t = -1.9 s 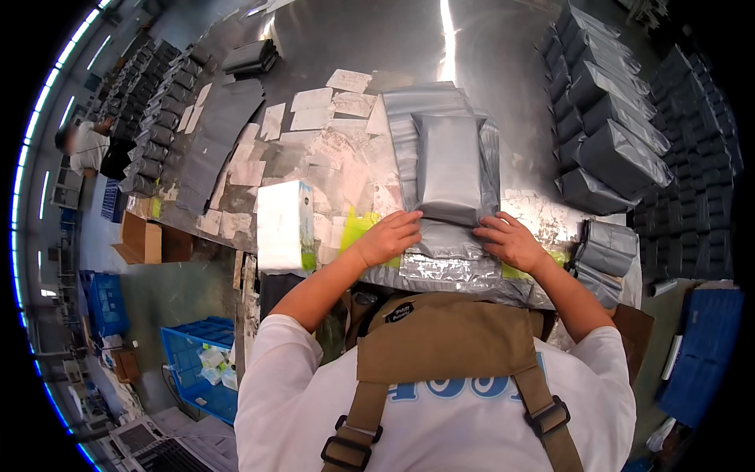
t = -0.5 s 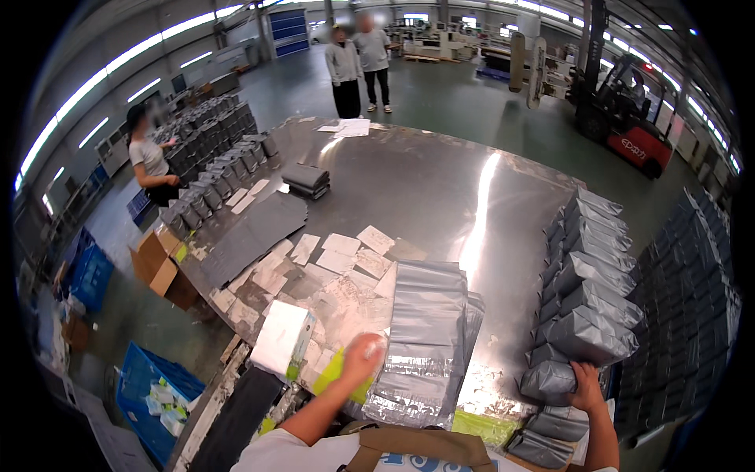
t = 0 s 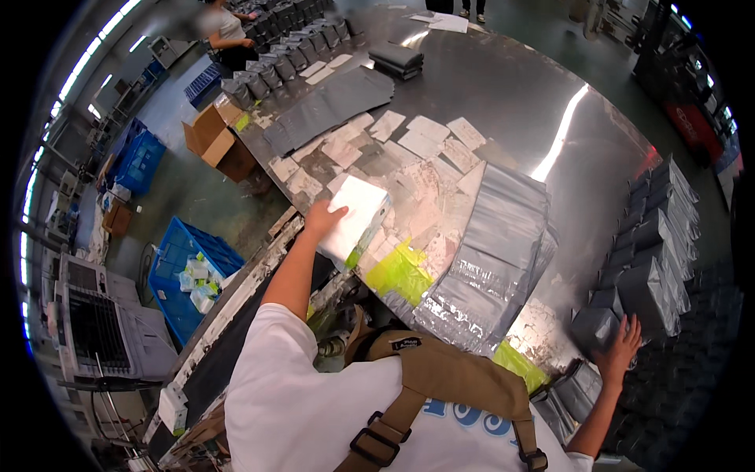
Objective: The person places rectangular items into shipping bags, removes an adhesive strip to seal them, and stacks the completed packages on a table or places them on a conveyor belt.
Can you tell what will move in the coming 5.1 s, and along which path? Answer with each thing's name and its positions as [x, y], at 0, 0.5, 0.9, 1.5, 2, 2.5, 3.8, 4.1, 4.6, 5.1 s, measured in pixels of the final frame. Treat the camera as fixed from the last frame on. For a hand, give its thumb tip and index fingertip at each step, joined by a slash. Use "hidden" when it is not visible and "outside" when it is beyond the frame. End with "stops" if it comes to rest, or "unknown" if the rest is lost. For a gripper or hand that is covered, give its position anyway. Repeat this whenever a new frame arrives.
white and green tissue pack: [352, 219] [492, 286] [532, 332] [464, 320] [464, 320] [464, 320] [464, 320] [464, 320] [475, 318] hidden
gray plastic shipping bag: [492, 254] [492, 254] [494, 259] [501, 248] [500, 239] [505, 251] [499, 257] [477, 296] [496, 273] [513, 252]
left hand: [345, 210]/[329, 206] [455, 270]/[453, 251] [470, 321]/[485, 304] [459, 274]/[464, 272] [467, 265]/[469, 263] [463, 280]/[468, 275] [443, 296]/[442, 293] [417, 326]/[415, 323] [442, 313]/[447, 297] [464, 278]/[460, 277]
right hand: [603, 352]/[629, 315] [511, 303]/[532, 283] [546, 356]/[548, 338] [505, 326]/[507, 324] [512, 299]/[513, 298] [514, 309]/[517, 305] [491, 340]/[488, 343] [469, 368]/[469, 369] [489, 345]/[489, 347] [515, 315]/[518, 319]

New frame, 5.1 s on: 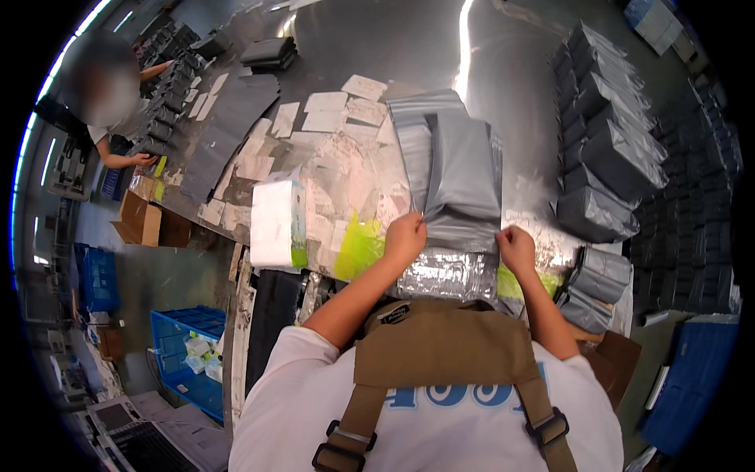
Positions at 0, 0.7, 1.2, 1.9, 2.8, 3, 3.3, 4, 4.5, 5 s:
gray plastic shipping bag: [464, 177] [459, 190] [457, 192] [455, 189] [456, 190] [455, 193] [453, 183] [451, 186] [499, 192] [607, 190]
left hand: [428, 226]/[424, 227] [419, 241]/[418, 250] [417, 249]/[416, 252] [409, 238]/[412, 232] [422, 213]/[412, 204] [418, 216]/[413, 208] [454, 228]/[467, 215] [433, 200]/[418, 177] [474, 221]/[470, 187] [378, 211]/[372, 191]
right hand: [497, 235]/[501, 238] [424, 267]/[423, 257] [551, 354]/[550, 347] [499, 246]/[499, 243] [501, 224]/[499, 224] [515, 246]/[513, 241] [480, 257]/[478, 246] [473, 227]/[484, 213] [508, 209]/[512, 197] [631, 212]/[637, 170]

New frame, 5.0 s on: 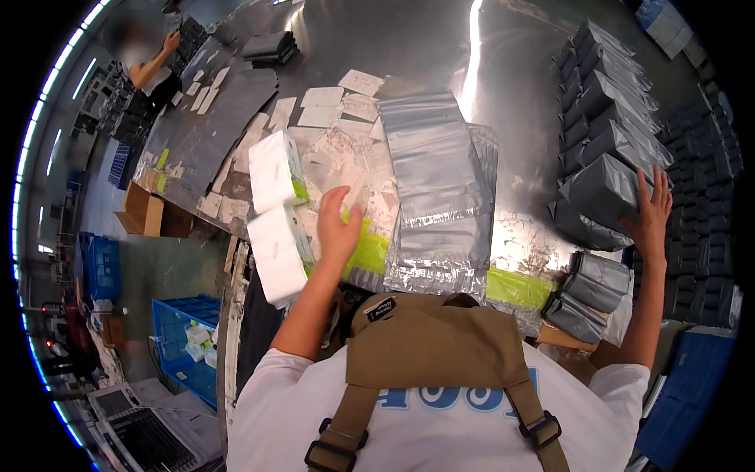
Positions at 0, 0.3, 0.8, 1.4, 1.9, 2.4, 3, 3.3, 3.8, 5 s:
white and green tissue pack: [281, 253] [281, 253] [270, 250] [418, 233] [433, 266] [434, 258] [434, 258] hidden hidden hidden
gray plastic shipping bag: [434, 171] [431, 168] [435, 185] [449, 146] [452, 170] [454, 164] [447, 173] [440, 234] [449, 183] [447, 190]
left hand: [365, 209]/[359, 190] [432, 227]/[437, 212] [316, 233]/[300, 217] [355, 232]/[353, 220] [412, 213]/[416, 210] [415, 203]/[416, 199] [404, 222]/[401, 221] [389, 288]/[387, 288] [412, 242]/[403, 237] [398, 236]/[402, 244]
right hand: [631, 217]/[638, 174] [489, 229]/[483, 213] [447, 251]/[446, 237] [435, 240]/[457, 205] [453, 273]/[472, 249] [481, 220]/[483, 218] [471, 234]/[472, 234] [463, 303]/[463, 304] [474, 251]/[479, 242] [398, 261]/[400, 255]

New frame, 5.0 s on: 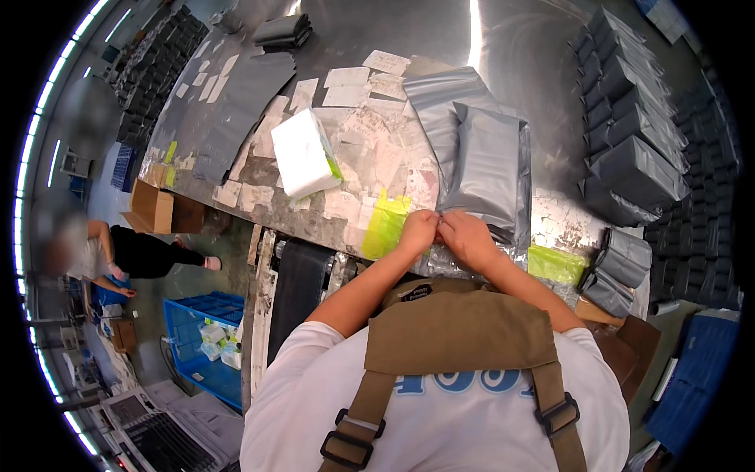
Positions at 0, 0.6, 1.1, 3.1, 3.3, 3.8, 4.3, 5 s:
white and green tissue pack: [306, 153] [306, 153] [306, 153] [306, 153] [306, 153] [306, 153] [306, 153] [301, 128]
gray plastic shipping bag: [487, 169] [476, 180] [481, 171] [612, 218] [609, 209] [613, 206] [627, 204] [615, 195]
stack of flat gray shipping bags: [436, 118] [436, 118] [436, 118] [470, 170] [472, 174] [473, 159] [473, 159] [475, 165]
left hand: [436, 216]/[440, 224] [403, 207]/[407, 195] [423, 215]/[437, 208] [466, 197]/[483, 179] [469, 197]/[489, 182] [554, 183]/[551, 148] [604, 181]/[597, 136] [325, 152]/[314, 133]
right hand: [444, 240]/[446, 234] [584, 313]/[582, 306] [511, 238]/[507, 234] [635, 244]/[628, 213] [631, 234]/[627, 197] [623, 233]/[633, 194] [620, 223]/[631, 189] [486, 212]/[485, 185]

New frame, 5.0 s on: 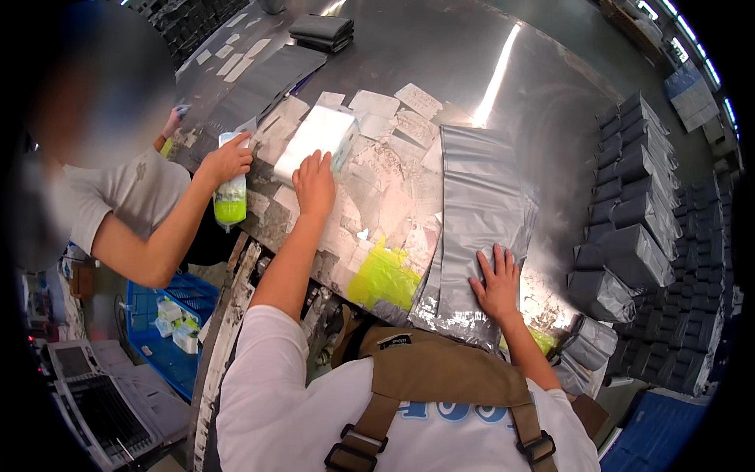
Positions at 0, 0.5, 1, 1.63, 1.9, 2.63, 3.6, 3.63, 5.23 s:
white and green tissue pack: [316, 146] [333, 184] [333, 184] [333, 184] [333, 184] [333, 184] [352, 205] [354, 211] [492, 324]
gray plastic shipping bag: hidden hidden hidden hidden hidden [464, 234] [482, 233] [477, 239] [484, 220]
left hand: [333, 177]/[327, 155] [429, 216]/[430, 199] [460, 230]/[457, 197] [451, 219]/[452, 187] [451, 227]/[452, 201] [447, 199]/[436, 169] [332, 201]/[328, 200] [333, 205]/[331, 204] [445, 266]/[458, 257]
right hand: [476, 279]/[482, 253] [497, 203]/[500, 178] [505, 156]/[507, 139] [517, 247]/[532, 241] [514, 272]/[533, 265] [507, 267]/[521, 257] [429, 256]/[443, 243] [435, 265]/[449, 255] [490, 329]/[506, 313]

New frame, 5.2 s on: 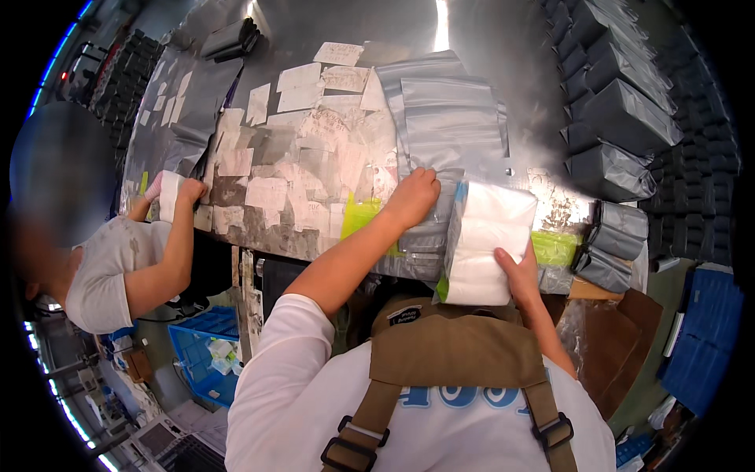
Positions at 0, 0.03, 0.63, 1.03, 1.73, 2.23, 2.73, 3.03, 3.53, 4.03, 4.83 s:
white and green tissue pack: [487, 242] [487, 238] [464, 237] [464, 237] [464, 237] [464, 237] [470, 226] [473, 220] [462, 154] hidden hidden
gray plastic shipping bag: [448, 136] [449, 132] [445, 134] [449, 130] [451, 149] [456, 148] [465, 218] [466, 164] [454, 115] [452, 133] [452, 143]
left hand: [428, 197]/[436, 183] [427, 196]/[436, 183] [429, 180]/[430, 177] [427, 175]/[427, 170] [425, 209]/[426, 204] [420, 193]/[418, 175] [424, 270]/[423, 271] [431, 224]/[428, 222] [438, 175]/[435, 176] [440, 200]/[433, 190] [422, 202]/[426, 206]
right hand: [494, 247]/[510, 225] [495, 247]/[510, 223] [497, 220]/[503, 207] [494, 198]/[491, 197] [501, 199]/[502, 193] [496, 192]/[501, 179] [501, 271]/[505, 270] [502, 219]/[508, 221] [506, 175]/[513, 177] [456, 210]/[450, 193] [432, 230]/[430, 218]

